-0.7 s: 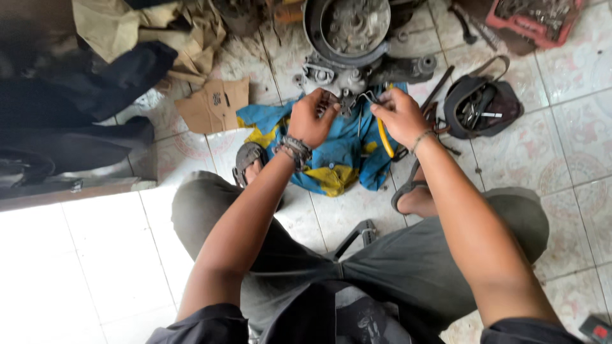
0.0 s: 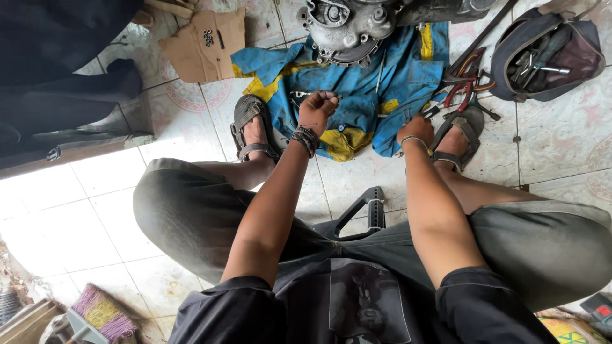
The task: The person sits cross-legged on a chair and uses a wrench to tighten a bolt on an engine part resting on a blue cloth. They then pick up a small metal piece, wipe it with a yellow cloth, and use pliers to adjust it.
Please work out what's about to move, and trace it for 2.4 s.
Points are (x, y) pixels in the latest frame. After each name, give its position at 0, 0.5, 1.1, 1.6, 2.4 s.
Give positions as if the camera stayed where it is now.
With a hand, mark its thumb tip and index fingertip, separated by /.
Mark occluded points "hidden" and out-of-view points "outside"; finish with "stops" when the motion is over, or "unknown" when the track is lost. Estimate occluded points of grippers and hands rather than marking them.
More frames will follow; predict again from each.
yellow-handled pliers: (403, 128) (402, 141) (402, 141) hidden hidden
small metal piece: (338, 97) (328, 108) (327, 128) (334, 142) (340, 140)
blue and yellow cloth: (354, 96) (354, 96) (345, 107) (340, 117) (342, 116)
left hand: (342, 94)/(341, 93) (327, 107)/(329, 104) (333, 125)/(331, 129) (340, 138)/(341, 133) (344, 139)/(347, 137)
right hand: (402, 126)/(411, 125) (356, 124)/(377, 110) (372, 137)/(363, 123) (357, 146)/(348, 130) (358, 136)/(355, 128)

